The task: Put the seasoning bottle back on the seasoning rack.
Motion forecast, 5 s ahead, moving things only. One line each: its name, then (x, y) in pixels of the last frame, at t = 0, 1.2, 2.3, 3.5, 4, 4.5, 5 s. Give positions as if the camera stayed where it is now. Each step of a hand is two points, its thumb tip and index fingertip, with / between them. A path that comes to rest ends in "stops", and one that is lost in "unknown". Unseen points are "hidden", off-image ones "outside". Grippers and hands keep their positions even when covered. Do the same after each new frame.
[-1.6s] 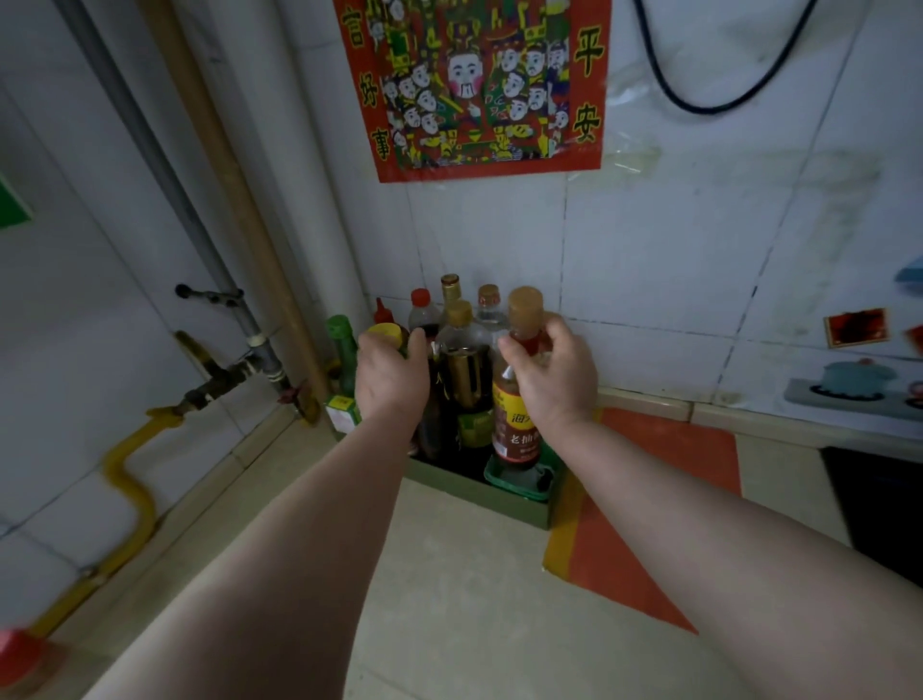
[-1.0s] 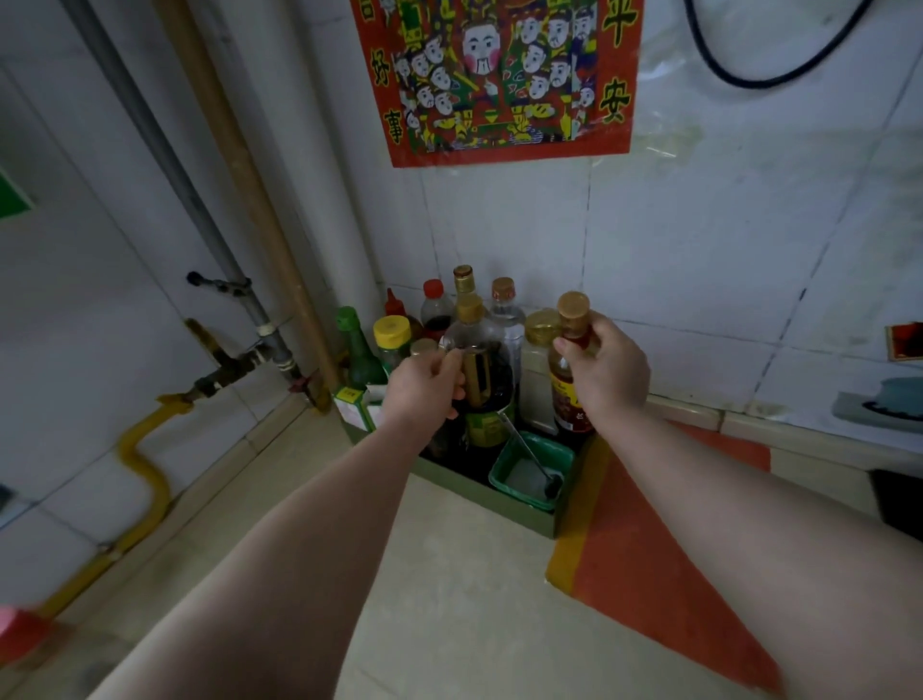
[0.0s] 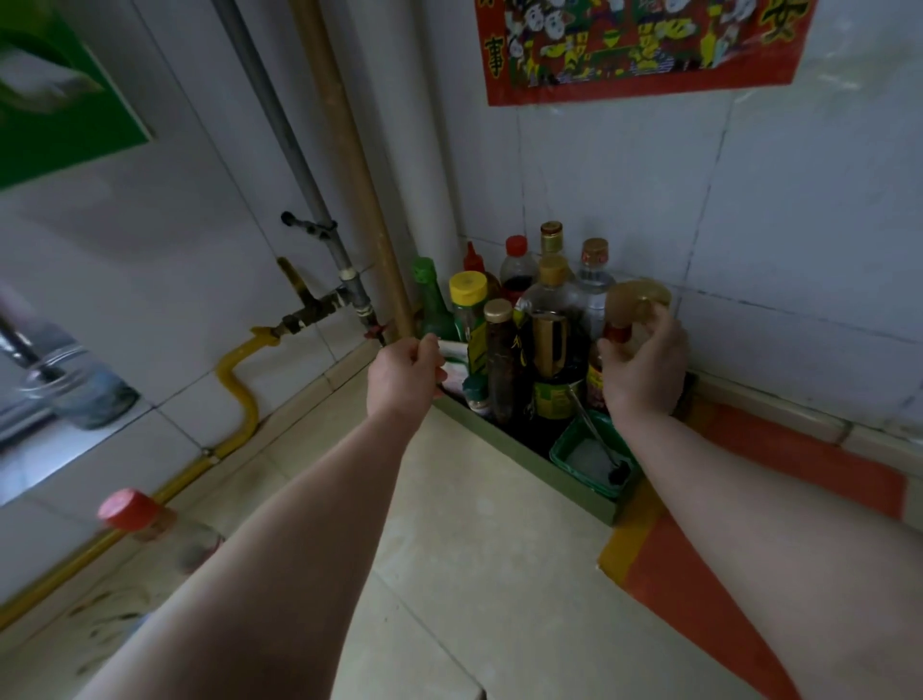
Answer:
clear bottle with red cap: (173, 538) (173, 538) (173, 538) (322, 474) (505, 398) (537, 390) (544, 402)
small spice jar with black lid: hidden (118, 680) (147, 649) (406, 494) (614, 417) (680, 409) (701, 388)
left hand: (425, 332)/(441, 358) (39, 447)/(74, 479) (70, 618)/(73, 596) (334, 443)/(322, 435) (521, 385)/(503, 371) (550, 388)/(532, 369) (537, 409)/(518, 393)
right hand: (603, 337)/(648, 311) (274, 502)/(224, 501) (143, 676)/(179, 615) (393, 487)/(432, 459) (580, 412)/(614, 396) (647, 415)/(682, 388) (675, 389)/(714, 369)

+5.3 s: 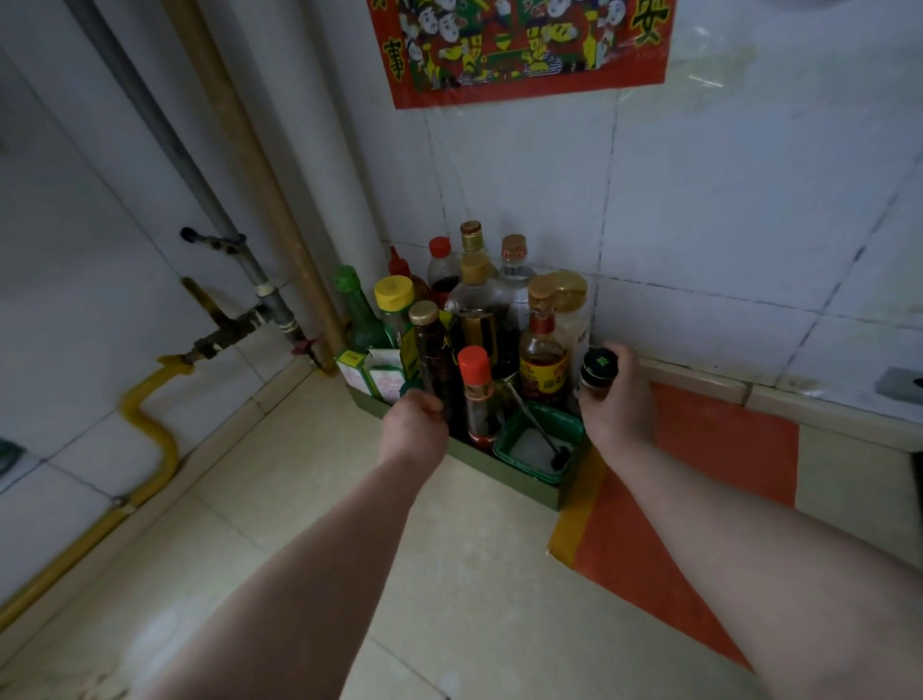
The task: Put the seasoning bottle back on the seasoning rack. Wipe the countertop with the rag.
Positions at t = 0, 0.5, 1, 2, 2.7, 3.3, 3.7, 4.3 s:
small spice jar with black lid: (597, 374) (580, 399) (533, 406) hidden hidden hidden hidden hidden
left hand: (429, 415)/(439, 406) (405, 424)/(423, 414) (369, 457)/(392, 442) outside unknown
right hand: (580, 386)/(599, 350) (576, 405)/(589, 377) (531, 406)/(529, 391) outside unknown

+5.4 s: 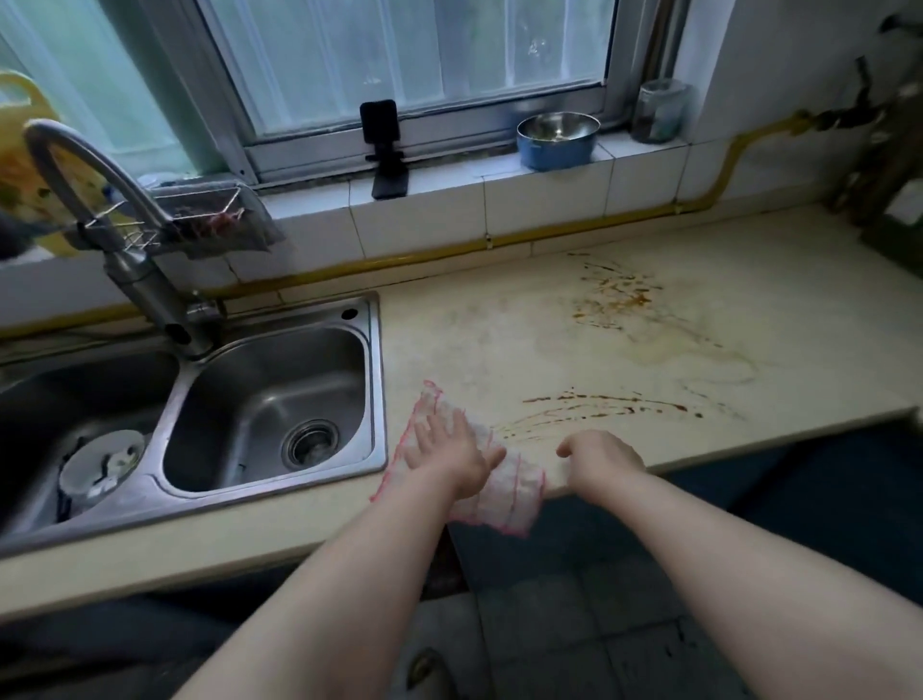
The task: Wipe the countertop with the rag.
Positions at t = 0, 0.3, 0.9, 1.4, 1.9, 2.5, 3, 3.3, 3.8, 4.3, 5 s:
white rag with pink edging: (461, 465) (454, 460) (422, 397) (408, 340) (412, 328) (507, 342) (420, 386) (429, 413) (555, 411) (526, 436) (521, 434)
left hand: (500, 443)/(453, 405) (521, 453)/(472, 410) (460, 373)/(418, 345) (439, 314)/(410, 291) (448, 304)/(428, 283) (550, 324)/(530, 297) (467, 362)/(436, 334) (486, 387)/(447, 359) (620, 395)/(576, 360) (588, 430)/(545, 390) (433, 422)/(434, 392)
right hand: (579, 464)/(559, 454) (592, 444)/(566, 430) (523, 365)/(504, 348) (515, 334)/(504, 328) (525, 316)/(508, 313) (621, 325)/(600, 305) (570, 348)/(546, 348) (591, 351)/(556, 338) (672, 353)/(635, 332) (607, 395)/(575, 361) (490, 450)/(489, 406)

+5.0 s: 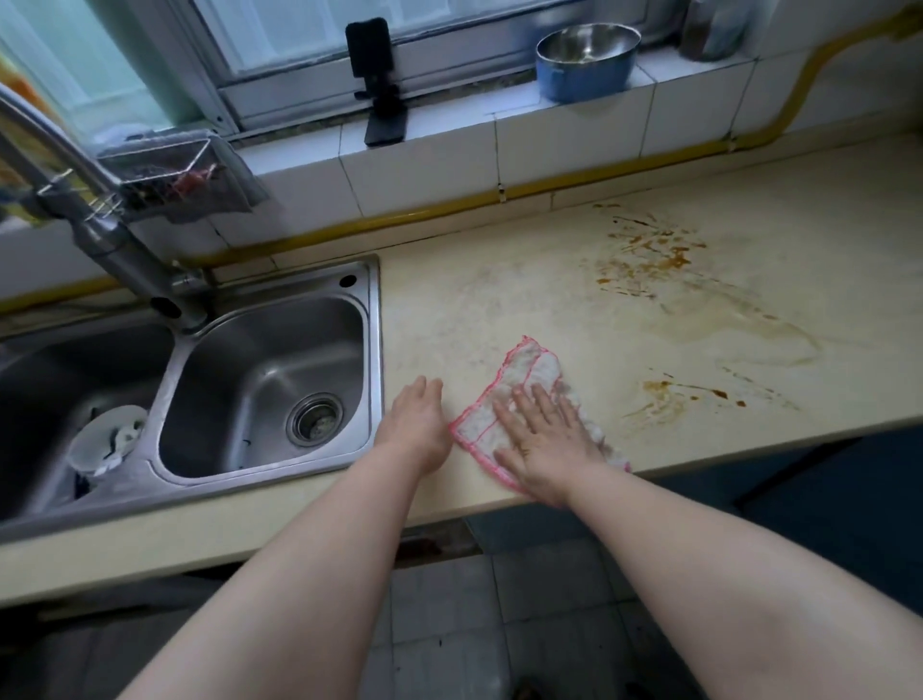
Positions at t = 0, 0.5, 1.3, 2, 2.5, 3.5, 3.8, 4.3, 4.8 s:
white rag with pink edging: (534, 419) (674, 389) (811, 334) (782, 388) (580, 382) (664, 307) (710, 281) (771, 288) (719, 361)
left hand: (432, 411)/(435, 377) (590, 372)/(570, 338) (684, 295)/(665, 269) (625, 323)/(605, 300) (495, 332)/(476, 314) (718, 314)/(663, 284) (763, 294)/(714, 260) (776, 305)/(800, 295) (682, 376)/(730, 381)
right hand: (496, 443)/(497, 392) (634, 408)/(632, 360) (769, 330)/(776, 293) (755, 387)/(762, 363) (580, 354)/(593, 336) (874, 315)/(858, 299) (887, 314)/(853, 302) (898, 314)/(857, 301) (844, 330)/(815, 320)

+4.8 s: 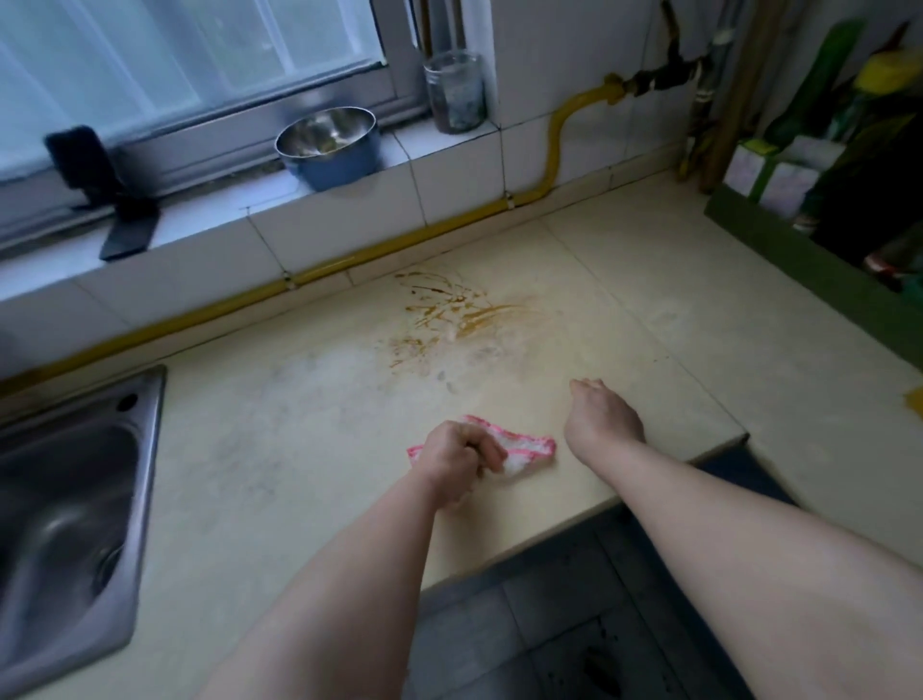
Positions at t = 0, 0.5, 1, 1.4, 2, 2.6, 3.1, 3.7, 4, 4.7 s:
white rag with pink edging: (487, 449) (401, 472) (452, 455) (524, 421) (372, 430) (409, 322) (450, 280) (519, 306) (446, 336) (460, 400)
left hand: (458, 469)/(496, 472) (350, 469)/(361, 438) (465, 462)/(454, 413) (562, 437)/(537, 384) (412, 420)/(348, 402) (442, 322)/(390, 298) (469, 275)/(444, 253) (545, 310)/(519, 281) (475, 337)/(433, 314) (496, 417)/(446, 376)
right hand: (591, 400)/(578, 385) (532, 422)/(522, 403) (611, 432)/(598, 415) (650, 419)/(630, 380) (544, 370)/(531, 343) (593, 315)/(598, 292) (599, 305)/(597, 300) (610, 305)/(595, 296) (613, 314)/(600, 312) (598, 347)/(574, 334)

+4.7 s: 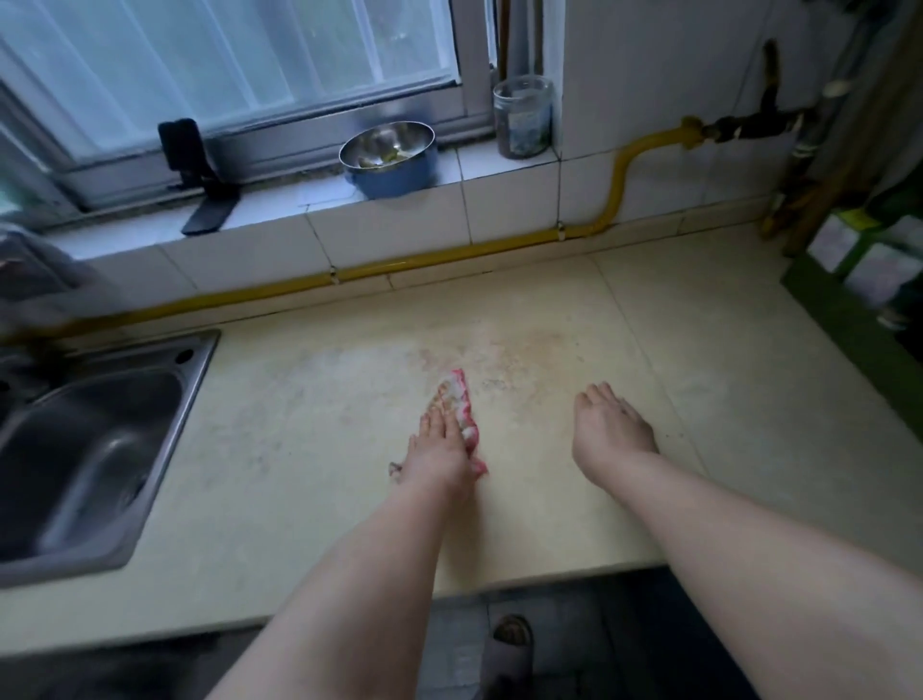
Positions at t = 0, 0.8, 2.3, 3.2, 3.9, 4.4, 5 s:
white rag with pink edging: (448, 427) (530, 479) (651, 409) (473, 488) (475, 465) (537, 384) (622, 283)
left hand: (479, 453)/(443, 400) (571, 483)/(556, 423) (688, 409)/(677, 360) (490, 469)/(462, 424) (484, 463)/(469, 415) (551, 384)/(531, 348) (637, 285)/(620, 256)
right hand: (595, 409)/(578, 388) (621, 420)/(611, 407) (813, 447)/(786, 416) (640, 441)/(609, 419) (656, 450)/(627, 432) (700, 404)/(686, 361) (742, 363)/(770, 343)

